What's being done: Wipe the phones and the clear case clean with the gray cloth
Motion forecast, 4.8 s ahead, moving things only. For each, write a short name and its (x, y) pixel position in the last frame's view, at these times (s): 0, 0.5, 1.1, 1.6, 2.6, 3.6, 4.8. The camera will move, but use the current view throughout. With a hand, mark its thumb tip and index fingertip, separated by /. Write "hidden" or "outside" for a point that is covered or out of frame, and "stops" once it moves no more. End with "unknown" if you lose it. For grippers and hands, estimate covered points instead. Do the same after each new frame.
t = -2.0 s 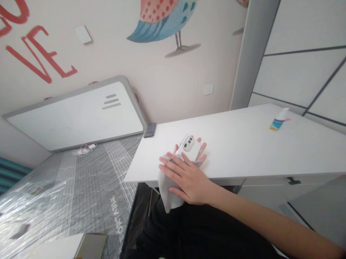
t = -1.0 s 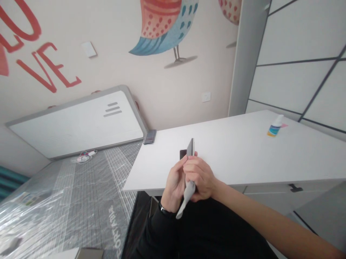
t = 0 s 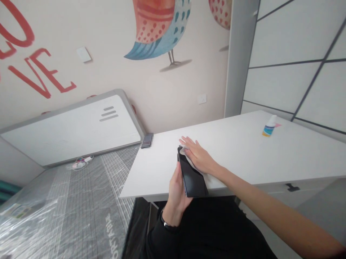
white phone with black screen: (192, 175) (161, 162) (169, 165) (164, 167) stops
lilac phone: (180, 159) (180, 159) (185, 167) (186, 167) (192, 210) (185, 233) (179, 205)
clear phone case: hidden (186, 167) (186, 167) (187, 167) (200, 211) (192, 233) (186, 205)
gray cloth: (192, 161) (218, 159) stops
left hand: (182, 161)/(190, 155) (163, 159)/(160, 154) (168, 162)/(166, 157) (197, 181)/(186, 168) (182, 208)/(200, 186) (173, 225)/(197, 204) (170, 203)/(184, 179)
right hand: (184, 151)/(178, 144) (222, 136)/(220, 127) (182, 153)/(182, 151) (181, 154)/(183, 153) (213, 211)/(196, 204) (201, 240)/(181, 225) (197, 225)/(183, 199)

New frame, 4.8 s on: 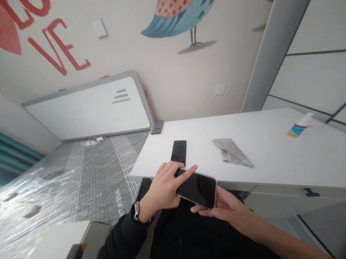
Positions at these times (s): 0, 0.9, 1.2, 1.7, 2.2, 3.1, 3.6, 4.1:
lilac phone: (196, 189) (200, 188) (198, 187) (196, 189) (147, 166) (176, 168) (187, 174) (200, 180)
clear phone case: (196, 190) (200, 189) (198, 189) (211, 190) (201, 171) (201, 158) stops
gray cloth: (232, 153) (232, 153) (232, 153) (232, 153) (232, 153) (228, 148) (229, 147) (227, 165)
left hand: (179, 187)/(195, 166) (186, 194)/(198, 166) (188, 196)/(198, 167) (204, 219)/(199, 172) (148, 163)/(157, 156) (164, 157)/(188, 158) (177, 160)/(200, 164) (186, 163)/(213, 168)
right hand: (207, 209)/(192, 185) (208, 203)/(195, 181) (211, 203)/(194, 179) (213, 195)/(199, 192) (217, 167)/(212, 166) (223, 149)/(229, 150) (229, 134)/(228, 142) (226, 147)/(216, 156)

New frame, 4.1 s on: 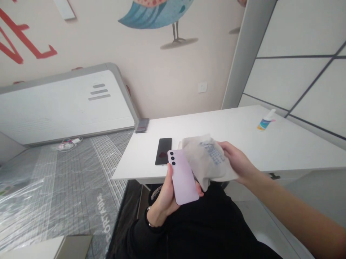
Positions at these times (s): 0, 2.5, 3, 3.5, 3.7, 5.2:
lilac phone: (183, 177) hidden (186, 163) (196, 150) (201, 156) (187, 149)
gray cloth: (208, 160) (190, 185) (183, 183) (191, 167) (205, 144) (187, 165)
left hand: (170, 162)/(195, 164) (187, 167)/(194, 164) (173, 156)/(192, 150) (198, 154)/(192, 137) (205, 157)/(191, 136) (173, 140)/(192, 136)
right hand: (207, 143)/(198, 152) (182, 182)/(177, 159) (182, 178)/(186, 153) (193, 156)/(191, 139) (209, 138)/(192, 133) (176, 176)/(179, 148)

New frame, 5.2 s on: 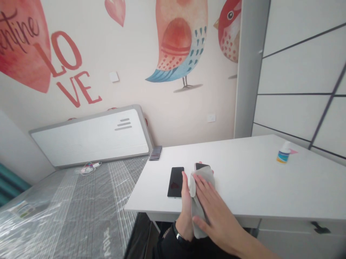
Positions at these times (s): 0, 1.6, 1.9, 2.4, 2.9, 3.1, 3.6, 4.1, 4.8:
lilac phone: (201, 181) hidden (193, 176) (190, 181) (192, 183) (202, 185) (215, 205) (212, 190) (197, 172)
gray cloth: (201, 199) (197, 177) (192, 181) (204, 196) (206, 205) (209, 198) (210, 186) (225, 178) (206, 188)
right hand: (190, 211)/(192, 180) (186, 187)/(185, 171) (186, 192)/(185, 173) (206, 190)/(205, 171) (197, 197)/(197, 174) (203, 186)/(202, 163) (209, 169)/(214, 186) (216, 161)/(221, 178) (203, 178)/(195, 175)

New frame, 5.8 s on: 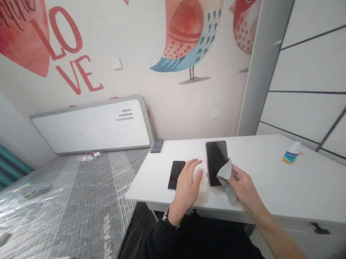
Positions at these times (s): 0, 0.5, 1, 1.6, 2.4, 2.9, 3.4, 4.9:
lilac phone: (217, 163) (222, 166) (215, 173) (197, 178) hidden hidden hidden (202, 175)
clear phone case: (202, 186) (202, 187) (193, 202) (179, 193) (196, 204) (197, 192) (198, 182) hidden
gray cloth: (227, 178) (234, 181) (227, 186) (208, 186) (194, 182) (202, 184) (200, 187) (218, 193)
left hand: (202, 171)/(203, 163) (198, 183)/(198, 179) (183, 192)/(186, 175) (175, 179)/(175, 170) (190, 174)/(195, 174) (187, 171)/(198, 163) (187, 167)/(195, 160) unknown
right hand: (217, 171)/(216, 165) (227, 167)/(225, 170) (221, 173)/(220, 179) (206, 181)/(206, 185) (196, 191)/(193, 166) (187, 200)/(188, 172) (183, 222)/(195, 172) (230, 191)/(216, 176)

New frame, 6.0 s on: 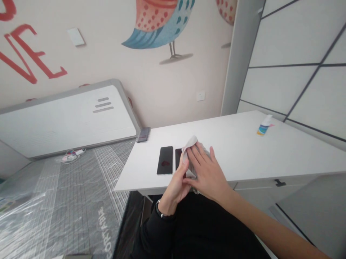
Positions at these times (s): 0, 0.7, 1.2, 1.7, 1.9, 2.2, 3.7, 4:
lilac phone: (179, 158) (179, 158) (179, 158) (179, 158) (179, 158) (179, 158) (190, 165) (184, 164)
clear phone case: hidden (205, 183) (192, 161) (197, 175) (188, 156) (185, 162) stops
gray cloth: (193, 157) (198, 171) (188, 166) (200, 157) (187, 160) (195, 172) (218, 138) (218, 138)
left hand: (184, 154)/(186, 144) (193, 159)/(201, 154) (177, 149)/(189, 143) (183, 150)/(199, 147) (175, 147)/(190, 143) (179, 152)/(182, 142) (179, 161)/(181, 152) (182, 184)/(186, 177)
right hand: (177, 182)/(183, 150) (186, 165)/(186, 155) (182, 176)/(179, 153) (184, 170)/(182, 146) (184, 174)/(179, 152) (198, 179)/(187, 168) (208, 172)/(193, 165) (194, 169)/(181, 167)

